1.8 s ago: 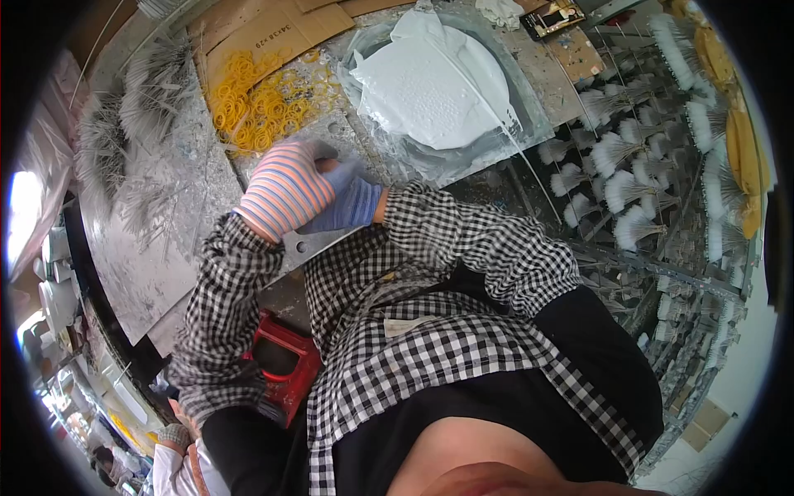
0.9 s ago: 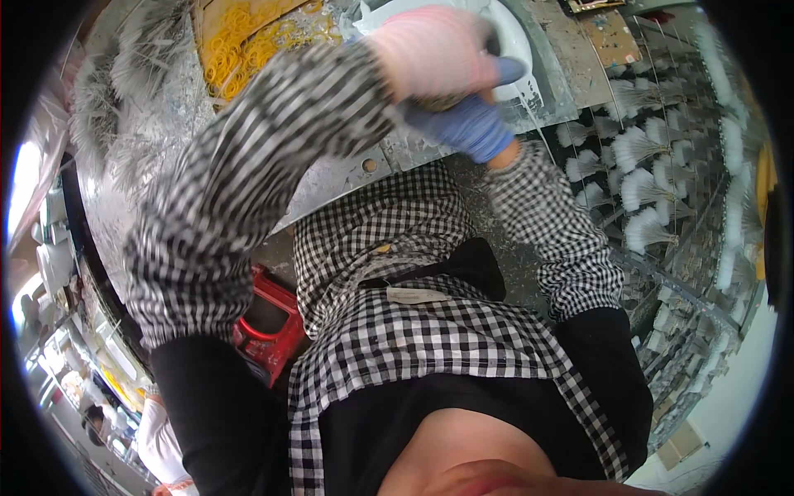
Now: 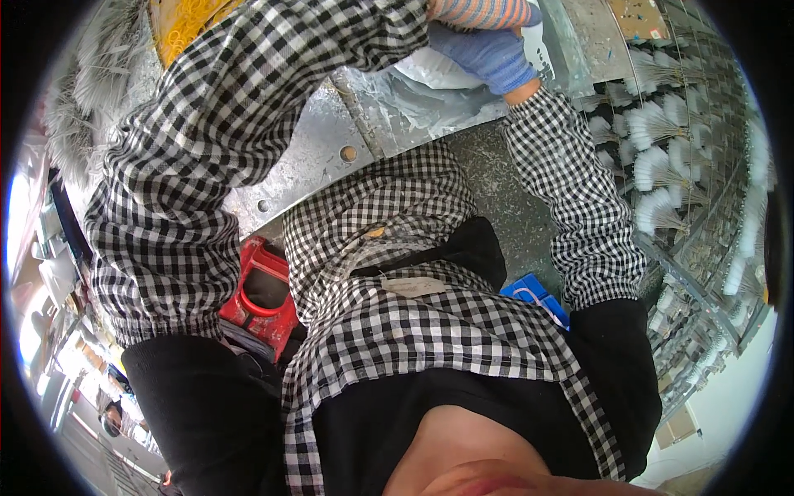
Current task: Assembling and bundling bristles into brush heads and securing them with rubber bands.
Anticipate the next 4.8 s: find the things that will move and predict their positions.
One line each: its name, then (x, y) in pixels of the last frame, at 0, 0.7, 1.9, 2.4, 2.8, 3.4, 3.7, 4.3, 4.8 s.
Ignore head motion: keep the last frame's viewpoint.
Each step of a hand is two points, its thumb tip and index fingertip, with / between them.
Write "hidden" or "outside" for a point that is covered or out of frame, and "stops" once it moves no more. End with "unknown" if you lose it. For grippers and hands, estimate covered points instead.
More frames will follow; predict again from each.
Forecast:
rubber-banded gray bristle bundle: hidden hidden hidden hidden (488, 21) (270, 145) (300, 165) (362, 151) (374, 145)
left hand: (529, 10)/(492, 4) (533, 8)/outside (529, 26)/(499, 7) (537, 27)/outside (429, 43)/(435, 68) (322, 153)/(310, 138) (328, 154)/(319, 130) (393, 178)/(399, 143) (402, 191)/(388, 153)
right hand: (413, 38)/outside (407, 36)/(421, 9) (405, 45)/outside (412, 44)/(426, 3) (418, 28)/outside (379, 243)/(352, 231) (402, 204)/(399, 184) (425, 171)/(425, 150) (422, 178)/(420, 153)

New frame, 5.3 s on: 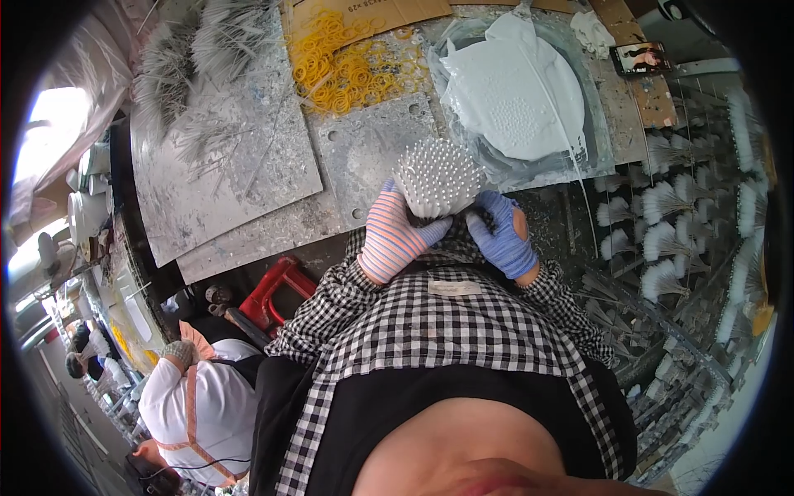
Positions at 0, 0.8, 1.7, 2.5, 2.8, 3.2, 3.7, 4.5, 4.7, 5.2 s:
rubber-banded gray bristle bundle: (439, 177) (444, 107) (527, 111) (533, 111) (458, 71) (434, 99) (440, 109) (459, 106) (465, 97) (531, 101)
left hand: (448, 223)/(432, 180) (468, 79)/(474, 78) (522, 118)/(545, 91) (530, 123)/(546, 92) (411, 54)/(448, 47) (393, 95)/(433, 81) (409, 91)/(432, 82) (475, 111)/(475, 86) (485, 99)/(485, 74) (528, 112)/(550, 83)
right hand: (472, 217)/(474, 199) (499, 150)/(502, 134) (510, 128)/(524, 117) (512, 130)/(525, 119) (618, 140)/(622, 123) (548, 139)/(550, 123) (534, 144)/(535, 127) (491, 145)/(495, 131) (492, 138)/(496, 122) (512, 124)/(526, 113)

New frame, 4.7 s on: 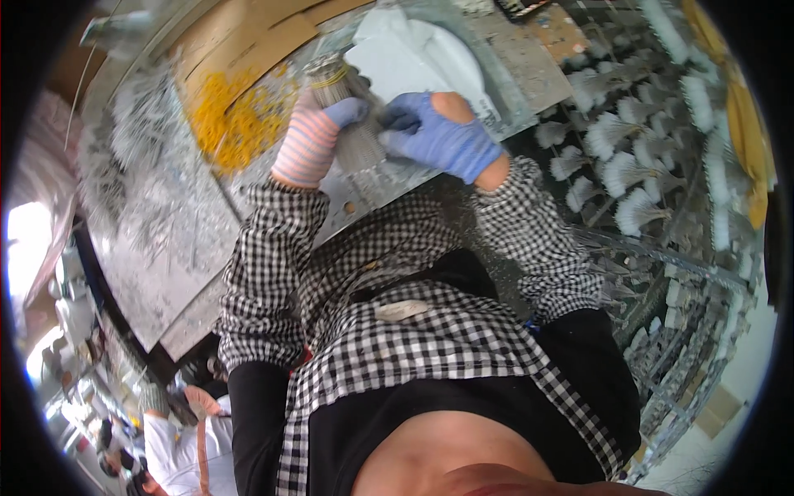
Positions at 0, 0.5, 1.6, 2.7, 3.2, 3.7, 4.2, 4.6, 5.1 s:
rubber-banded gray bristle bundle: (347, 109) (418, 87) (339, 101) (329, 167) (324, 166) (319, 164) (317, 160) (320, 148) (316, 137)
left hand: (363, 104)/(361, 79) (417, 99)/(424, 61) (311, 88)/(331, 67) (339, 158)/(333, 130) (325, 172)/(329, 143) (322, 168)/(329, 134) (314, 162)/(326, 153) (319, 153)/(326, 149) (323, 135)/(318, 115)
right hand: (386, 138)/(389, 121) (409, 117)/(424, 101) (465, 99)/(464, 83) (358, 178)/(353, 138) (363, 165)/(354, 144) (367, 174)/(354, 174) (364, 171)/(346, 169) (365, 156)/(357, 145) (355, 150)/(352, 134)

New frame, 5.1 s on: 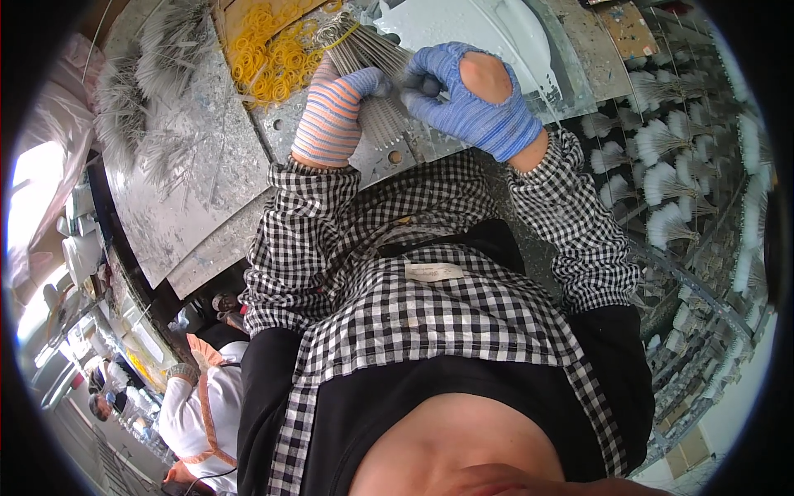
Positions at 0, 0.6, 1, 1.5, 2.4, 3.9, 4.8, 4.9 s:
rubber-banded gray bristle bundle: (371, 74) (373, 59) (346, 69) (187, 139) (81, 112) hidden hidden hidden
left hand: (380, 74)/(376, 52) (385, 63)/(379, 39) (382, 59)/(364, 25) (177, 105)/(173, 95) (68, 81)/(81, 76) unknown

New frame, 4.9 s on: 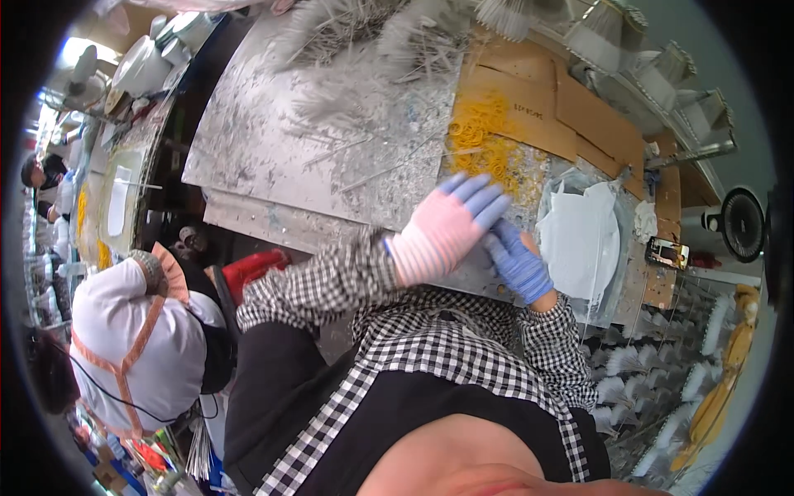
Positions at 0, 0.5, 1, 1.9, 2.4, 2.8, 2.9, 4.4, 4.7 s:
left hand: (480, 216)/(513, 188) (372, 193)/(378, 173) (393, 210)/(397, 204) (449, 243)/(455, 229) (446, 206)/(454, 203) (472, 264)/(478, 254) (459, 281)/(467, 273) (341, 160)/(343, 145) (324, 153)/(330, 140)
right hand: (489, 231)/(481, 230) (459, 174)/(466, 162) (465, 155)/(452, 141) (477, 143)/(469, 134) (471, 209)/(465, 199) (455, 140)/(443, 132) (455, 141)/(443, 133) (389, 138)/(395, 131) (391, 128)/(399, 125)

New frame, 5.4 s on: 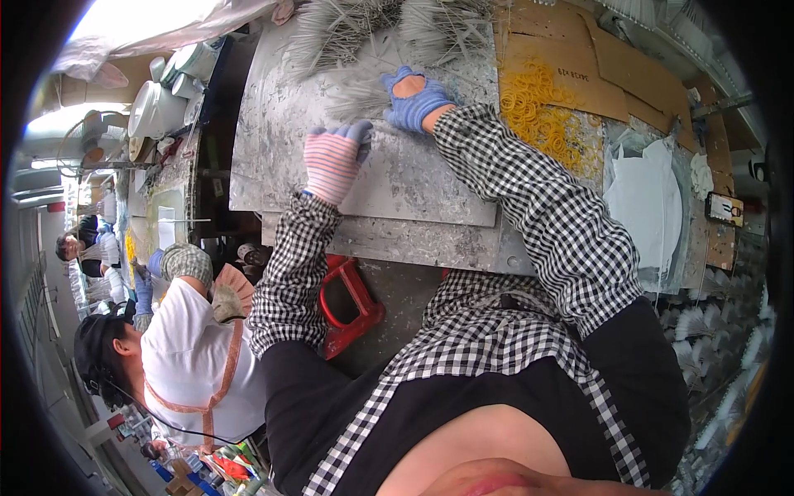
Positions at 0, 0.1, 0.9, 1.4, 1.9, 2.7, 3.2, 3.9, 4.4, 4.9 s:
small bunch of loose gray bristles: (355, 98) (356, 93) (401, 116) (399, 91) (519, 185) (534, 215) (561, 266) (560, 274) (517, 238) (382, 117)
left hand: (369, 144)/(367, 124) (374, 130)/(370, 99) (381, 118)/(396, 96) (395, 58)/(400, 57) (524, 158)/(524, 142) (550, 204)/(542, 167) (570, 278)/(571, 261) (554, 278)/(559, 258) (543, 223)/(545, 196) (363, 121)/(376, 106)
right hand: (391, 104)/(392, 90) (393, 103)/(392, 92) (462, 156)/(463, 132) (502, 162)/(500, 146) (537, 186)/(538, 173) (559, 230)/(556, 214) (590, 239)/(581, 211) (561, 270)/(552, 233) (517, 227)/(512, 211) (423, 84)/(422, 77)

